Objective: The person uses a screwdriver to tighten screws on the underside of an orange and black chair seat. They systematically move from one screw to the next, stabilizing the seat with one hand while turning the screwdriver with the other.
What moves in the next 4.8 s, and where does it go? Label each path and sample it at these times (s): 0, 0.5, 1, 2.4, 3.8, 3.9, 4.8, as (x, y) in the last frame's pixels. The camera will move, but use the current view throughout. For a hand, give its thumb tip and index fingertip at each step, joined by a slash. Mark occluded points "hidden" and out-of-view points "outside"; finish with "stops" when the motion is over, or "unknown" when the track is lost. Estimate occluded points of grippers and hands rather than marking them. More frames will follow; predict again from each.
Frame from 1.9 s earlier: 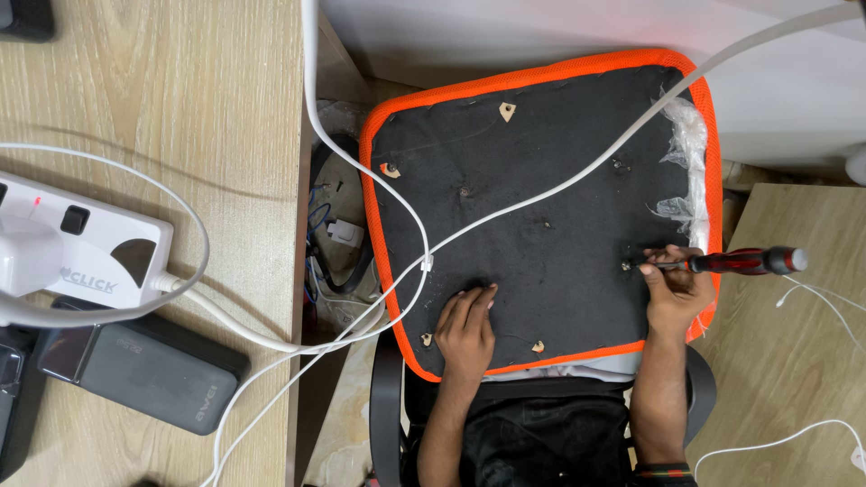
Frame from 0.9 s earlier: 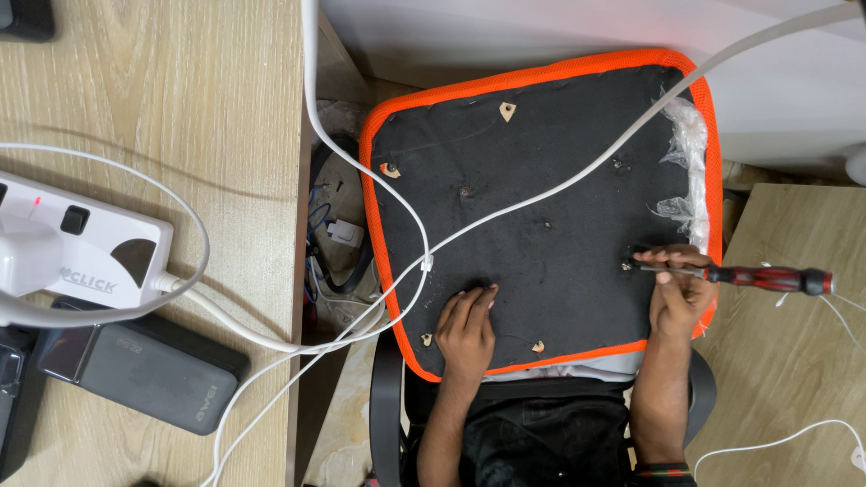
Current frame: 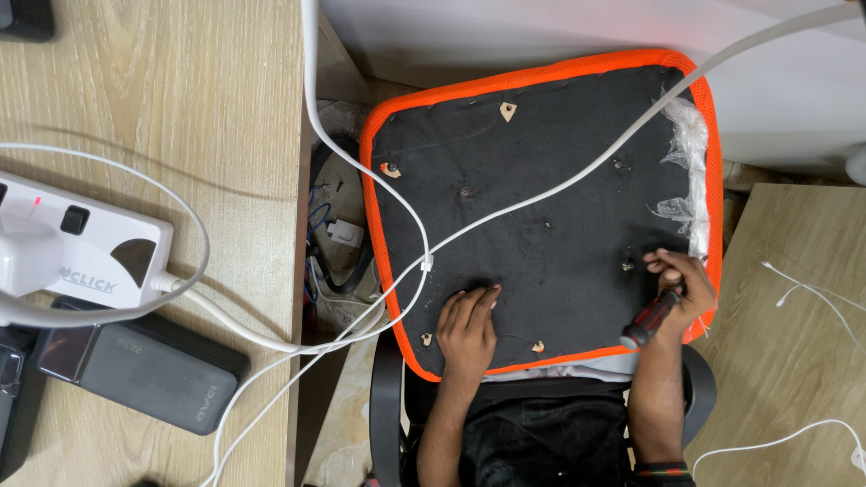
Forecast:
red and black screwdriver: (658, 310) (616, 292) (616, 292) (749, 300) (704, 280) (696, 281) (724, 258)
right hand: (668, 262)/(662, 250) (641, 276)/(633, 257) (642, 272)/(638, 260) (665, 271)/(664, 273) (643, 263)/(659, 267) (647, 262)/(657, 264) (652, 268)/(662, 256)

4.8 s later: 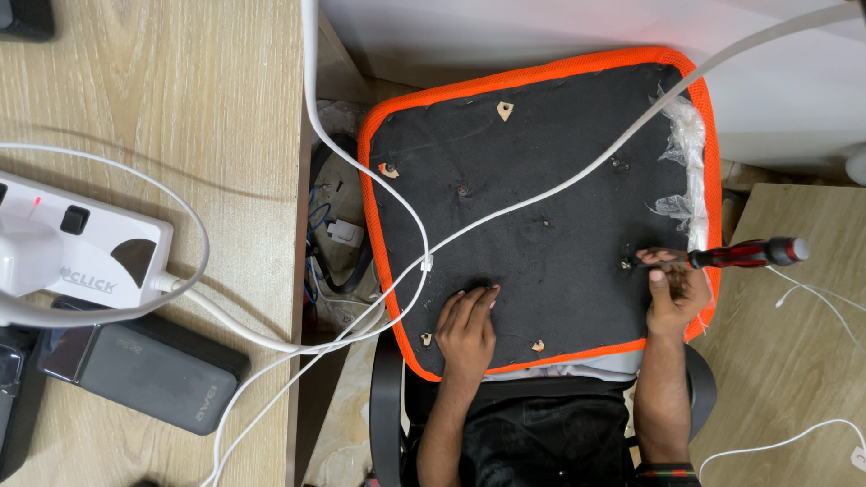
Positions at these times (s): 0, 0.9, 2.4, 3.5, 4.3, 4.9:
red and black screwdriver: (724, 257) (736, 288) (587, 253) stops
orange and black chair seat: (543, 218) (543, 218) (547, 219) (577, 216) stops
small dark screw: (628, 261) (625, 254) hidden (501, 279) stops
right hand: (652, 267)/(661, 256) (664, 268)/(672, 267) (627, 264)/(630, 257) (508, 286)/(508, 284) (511, 290)/(501, 285) (505, 293)/(508, 284)

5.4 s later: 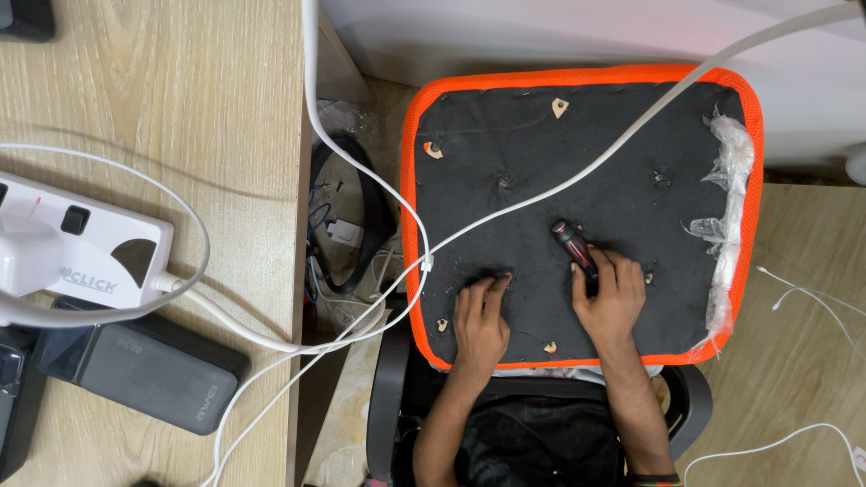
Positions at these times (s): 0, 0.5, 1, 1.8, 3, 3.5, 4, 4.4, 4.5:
red and black screwdriver: (585, 258) (602, 299) (598, 289) (592, 299) (534, 324) (546, 309) (554, 299) (543, 319) (536, 322)
left hand: (489, 299)/(503, 275) (513, 287)/(504, 276) (508, 289)/(503, 277) (507, 292)/(504, 279) (504, 290)/(501, 281) (506, 288)/(504, 283) (514, 286)/(510, 282) stops
right hand: (574, 264)/(591, 247) (598, 310)/(628, 288) (600, 300)/(626, 267) (577, 320)/(596, 283) (508, 304)/(509, 293) (517, 293)/(511, 290) (523, 293)/(524, 281) (517, 292)/(526, 284) (510, 295)/(519, 282)

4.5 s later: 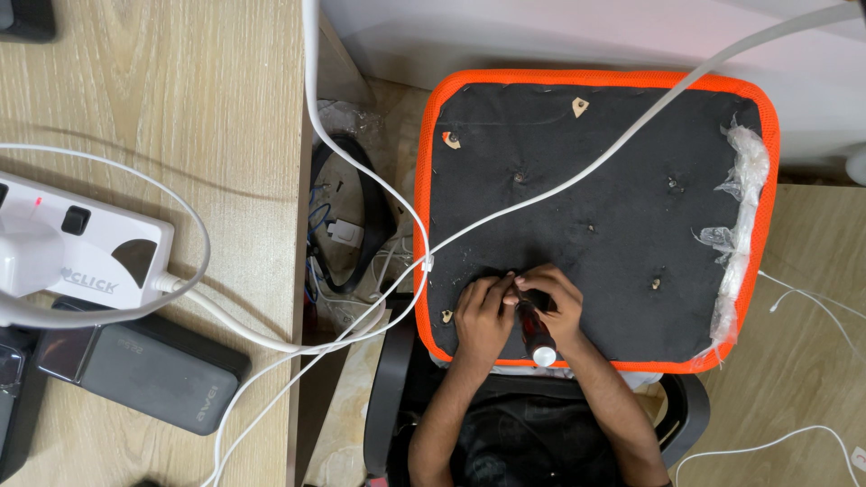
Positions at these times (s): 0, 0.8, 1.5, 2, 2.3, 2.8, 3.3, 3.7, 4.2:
red and black screwdriver: (532, 325) (555, 287) (556, 311) (550, 302) (555, 291) (550, 302) (566, 326) (557, 307) (537, 302)
right hand: (508, 296)/(517, 282) (522, 292)/(521, 274) (520, 300)/(509, 287) (511, 297)/(523, 284) (523, 285)/(526, 282) (519, 291)/(524, 284) stops

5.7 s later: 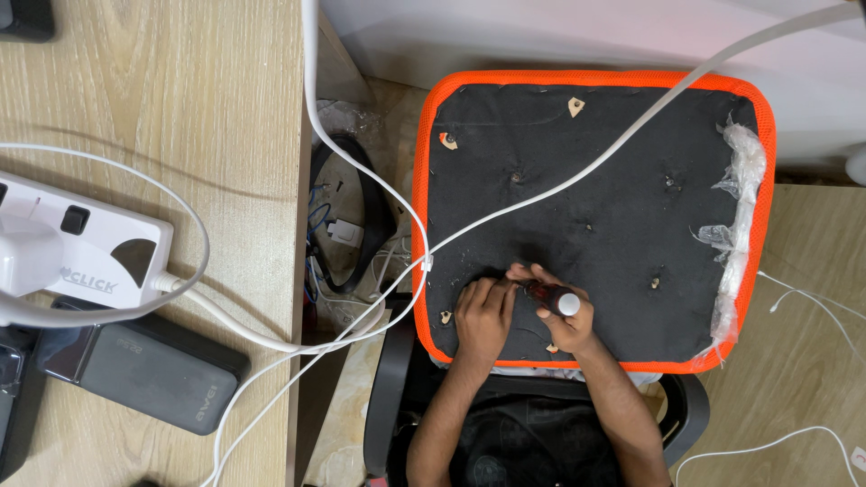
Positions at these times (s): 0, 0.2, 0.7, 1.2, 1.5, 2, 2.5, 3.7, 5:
red and black screwdriver: (544, 292) (545, 308) (547, 308) (554, 318) (564, 315) (575, 312) (575, 308) (550, 314) (548, 314)
right hand: (534, 307)/(533, 270) (530, 310)/(527, 284) (531, 302)/(522, 289) (523, 316)/(539, 295) (557, 332)/(569, 282) (568, 334)/(568, 300) (586, 329)/(596, 278) (539, 332)/(548, 290) (555, 324)/(543, 284)

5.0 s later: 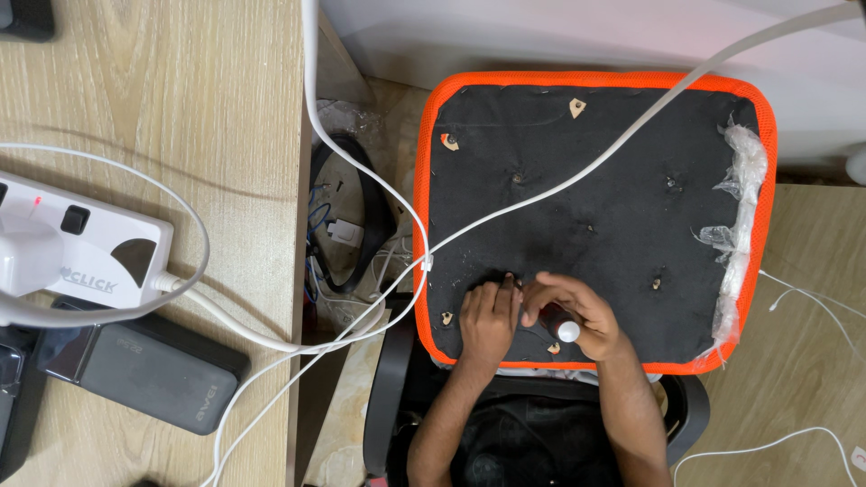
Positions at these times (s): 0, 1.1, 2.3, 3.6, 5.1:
red and black screwdriver: (548, 314) (546, 327) (744, 303) (722, 274) (738, 299)
orange and black chair seat: (591, 222) (591, 223) (579, 226) (544, 229) (546, 229)
left hand: (519, 289)/(507, 277) (514, 288)/(507, 277) (497, 320)/(501, 289) (611, 309)/(634, 282) (628, 289)/(630, 281)
right hand: (556, 324)/(543, 284) (539, 338)/(542, 318) (687, 286)/(690, 286) (660, 287)/(661, 284) (675, 285)/(677, 285)

